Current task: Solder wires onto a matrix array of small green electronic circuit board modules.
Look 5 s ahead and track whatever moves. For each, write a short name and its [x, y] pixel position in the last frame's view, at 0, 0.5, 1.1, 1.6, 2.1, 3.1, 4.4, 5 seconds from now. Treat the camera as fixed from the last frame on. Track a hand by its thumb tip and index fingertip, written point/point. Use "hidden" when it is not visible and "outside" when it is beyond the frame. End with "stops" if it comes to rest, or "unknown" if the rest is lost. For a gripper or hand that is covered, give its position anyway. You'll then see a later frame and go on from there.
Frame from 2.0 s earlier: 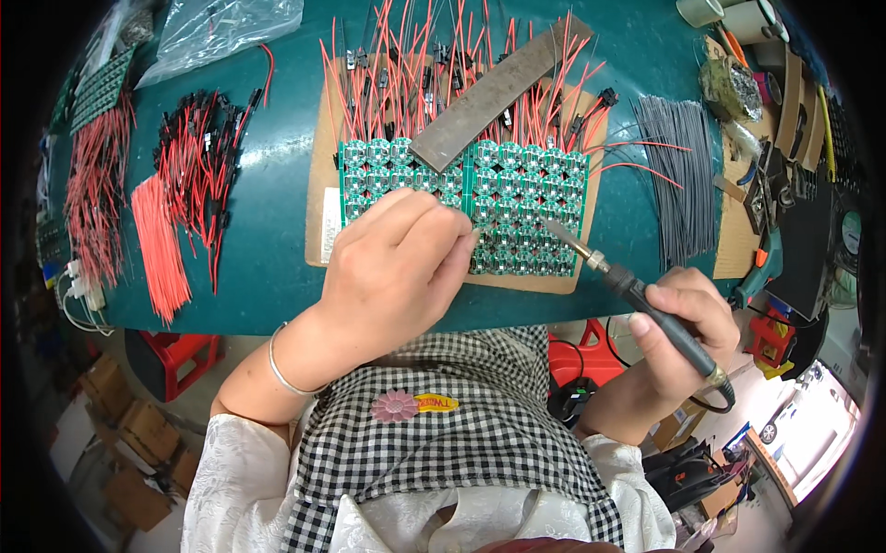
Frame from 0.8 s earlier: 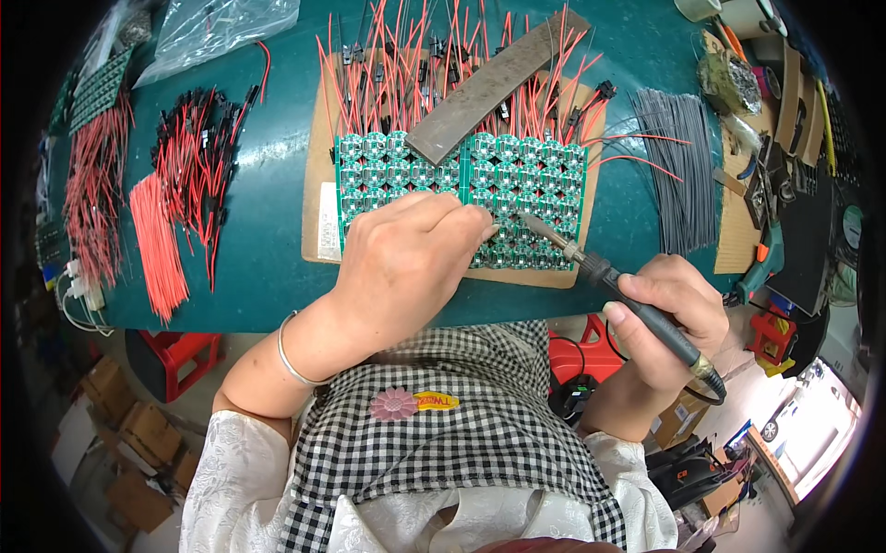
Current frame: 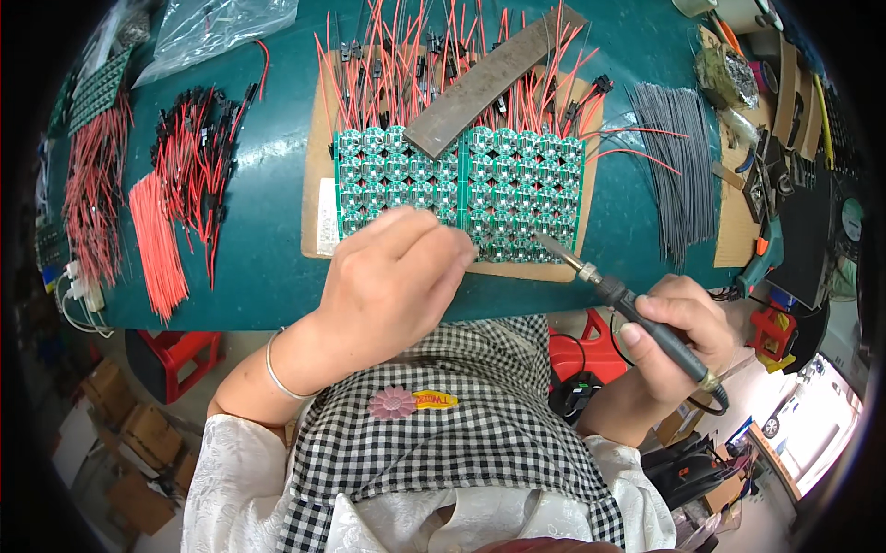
soldering iron with dark handle: [624, 301] [592, 308] [600, 295] [625, 316] [587, 331] [590, 321] [540, 348] [577, 351]
thin silver solder wire: [480, 250] [491, 244] [499, 239] [479, 259] [491, 266] [498, 261] [482, 262] [474, 274]
left hand: [462, 251]/[464, 246] [464, 255]/[472, 246] [470, 249]/[478, 241] [464, 261]/[460, 261] [463, 279]/[472, 272] [469, 272]/[480, 262] [456, 273]/[462, 264] [447, 278]/[451, 274]
right hand: [616, 330]/[639, 302] [580, 330]/[602, 304] [594, 322]/[610, 294] [617, 342]/[637, 315] [575, 352]/[598, 329] [581, 345]/[601, 321] [528, 361]/[544, 357] [562, 369]/[592, 358]

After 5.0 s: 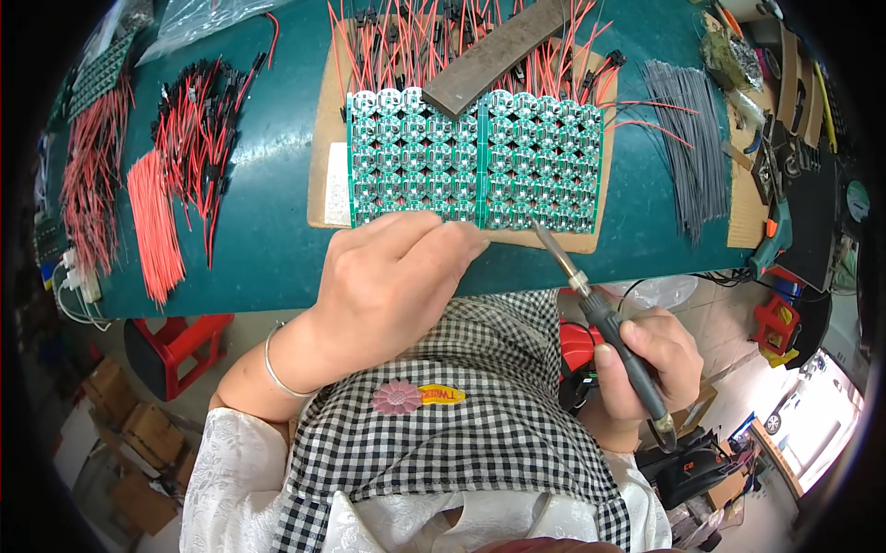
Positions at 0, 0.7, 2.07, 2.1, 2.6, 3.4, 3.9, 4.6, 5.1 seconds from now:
soldering iron with dark handle: [604, 322] [570, 294] [575, 266] [574, 265] [613, 269] [573, 267] [604, 248] [583, 234] [631, 241]
thin silver solder wire: [493, 241] [502, 208] [504, 180] [504, 182] [502, 185] [505, 181] [503, 165] [506, 155] [480, 160]
left hand: [463, 247]/[469, 239] [474, 225]/[480, 214] [477, 199]/[481, 190] [477, 198]/[480, 190] [468, 197]/[478, 184] [476, 195]/[484, 182] [474, 180]/[481, 166] [477, 174]/[485, 158] [454, 167]/[459, 160]
right hand: [588, 342]/[620, 328] [556, 312]/[582, 297] [560, 291]/[588, 271] [561, 290]/[588, 271] [593, 292]/[627, 271] [559, 292]/[584, 273] [589, 269]/[620, 250] [568, 258]/[597, 234] [610, 261]/[646, 236]

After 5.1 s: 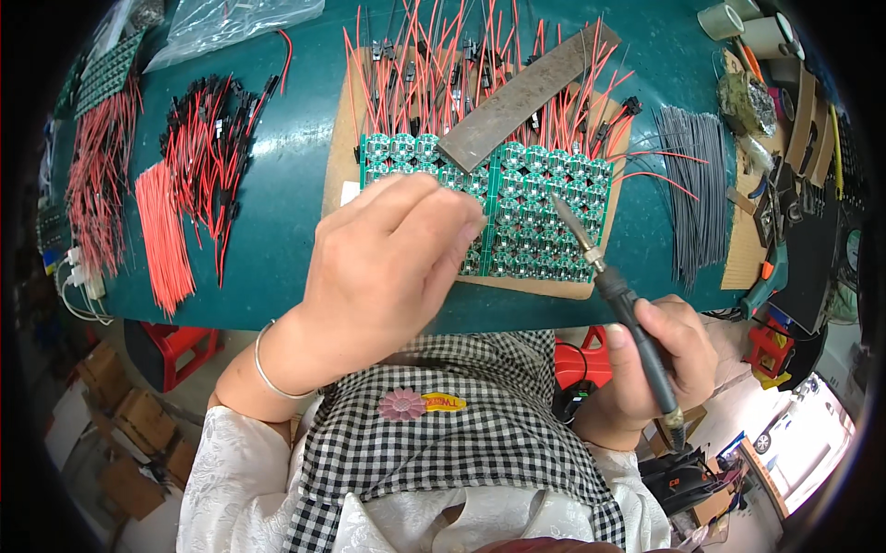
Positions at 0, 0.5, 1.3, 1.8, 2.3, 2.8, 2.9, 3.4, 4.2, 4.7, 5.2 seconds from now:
soldering iron with dark handle: [623, 303] [598, 267] [617, 270] [597, 255] [630, 257] [617, 231] [614, 229] [649, 271] [597, 277] [610, 257] [620, 259]
thin silver solder wire: [489, 218] [517, 187] [500, 199] [508, 186] [508, 188] [512, 179] [511, 179] [507, 200] [503, 212] [505, 205] [511, 207]
left hand: [464, 222]/[469, 220] [487, 205]/[498, 191] [469, 209]/[479, 201] [476, 200]/[484, 189] [478, 202]/[487, 187] [485, 195]/[491, 180] [485, 195]/[490, 179] [481, 213]/[481, 203] [473, 222]/[480, 214] [478, 216]/[484, 207] [483, 218]/[485, 209]
right hand: [602, 318]/[637, 301] [585, 286]/[617, 267] [598, 289]/[631, 271] [589, 278]/[617, 256] [621, 281]/[645, 252] [616, 259]/[632, 226] [618, 260]/[632, 224] [635, 299]/[661, 266] [588, 303]/[611, 274] [609, 290]/[626, 256] [625, 294]/[641, 257]

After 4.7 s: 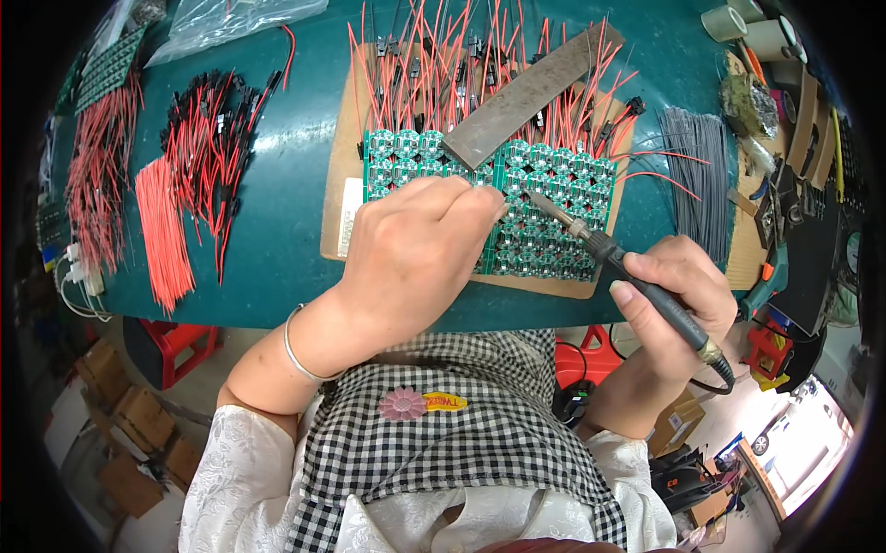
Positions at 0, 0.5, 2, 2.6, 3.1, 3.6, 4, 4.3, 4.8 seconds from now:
soldering iron with dark handle: [615, 257] [625, 260] [607, 290] [628, 325] [592, 324] [608, 320] [602, 310] [614, 318] [590, 353]
thin silver solder wire: [511, 203] [517, 206] [508, 227] [481, 261] [496, 260] [503, 259] [506, 254] [499, 265] [490, 286]
left hand: [483, 214]/[489, 205] [489, 215]/[491, 207] [482, 236]/[487, 228] [462, 260]/[465, 259] [469, 266]/[476, 261] [473, 266]/[481, 257] [473, 263]/[484, 255] [474, 268]/[480, 262] [462, 291]/[464, 290]
right hand: [614, 290]/[631, 256] [630, 294]/[646, 257] [600, 319]/[620, 291] [614, 351]/[640, 323] [583, 347]/[606, 327] [596, 347]/[618, 321] [597, 343]/[614, 309] [608, 351]/[628, 321] [577, 374]/[601, 355]

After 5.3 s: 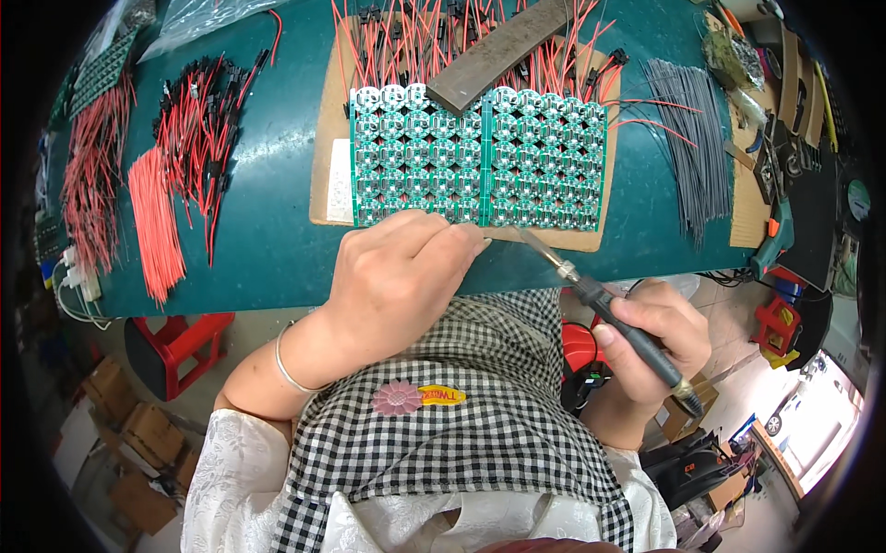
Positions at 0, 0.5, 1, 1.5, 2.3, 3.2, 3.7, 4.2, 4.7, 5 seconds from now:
soldering iron with dark handle: [602, 303] [602, 291] [599, 292] [600, 322] [628, 308] [549, 319] [562, 326] [577, 298] [555, 289] [578, 294]
thin silver solder wire: [496, 236] [499, 232] [501, 237] [469, 244] [485, 242] [477, 235] [468, 240] [483, 209] [487, 203] [444, 209]
left hand: [466, 247]/[473, 237] [469, 242]/[476, 232] [474, 244]/[468, 243] [443, 257]/[448, 252] [456, 253]/[457, 250] [451, 247]/[455, 240] [449, 245]/[445, 244] [456, 226]/[458, 216] [461, 222]/[461, 213] [437, 212]/[421, 211]
right hand: [589, 328]/[613, 304] [594, 319]/[616, 291] [594, 324]/[613, 293] [588, 344]/[616, 326] [615, 335]/[640, 310] [535, 336]/[553, 330] [548, 344]/[569, 334] [566, 314]/[591, 302] [547, 309]/[563, 296] [569, 315]/[595, 302]

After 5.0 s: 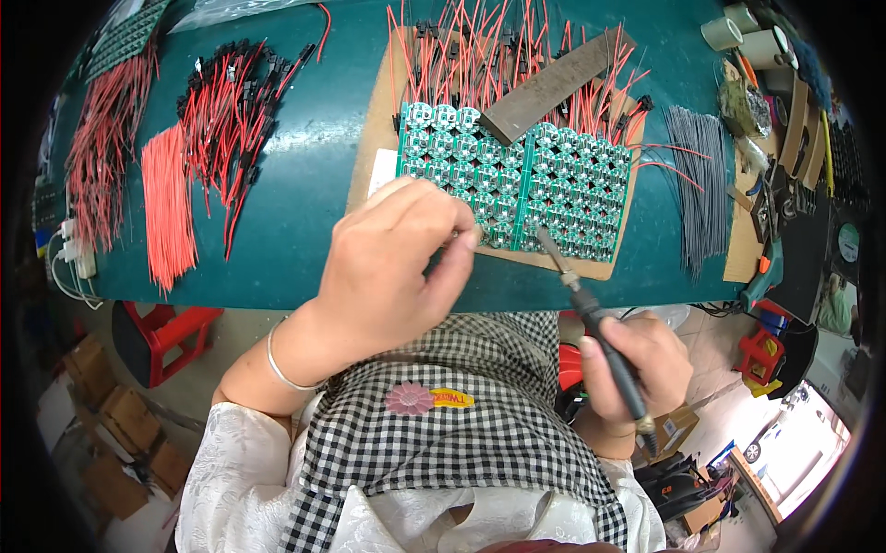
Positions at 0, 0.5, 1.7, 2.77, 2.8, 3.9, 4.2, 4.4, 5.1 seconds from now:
soldering iron with dark handle: [594, 318] [595, 296] [580, 284] [595, 260] [595, 259] [611, 234] [604, 229] [595, 232] [595, 227]
thin silver solder wire: [483, 231] [518, 212] [520, 202] [524, 183] [523, 183] [532, 160] stops
left hand: [474, 232]/[463, 231] [489, 222]/[498, 213] [495, 218]/[500, 209] [497, 197]/[501, 187] [497, 198]/[500, 188] [505, 180]/[515, 165] [501, 181]/[511, 161] [501, 183]/[513, 164] [505, 177]/[515, 160]
right hand: [584, 336]/[609, 326] [584, 311]/[608, 301] [568, 304]/[586, 291] [583, 281]/[611, 263] [583, 281]/[610, 263] [599, 258]/[630, 236] [589, 253]/[620, 228] [580, 256]/[610, 231] [580, 255]/[611, 226]

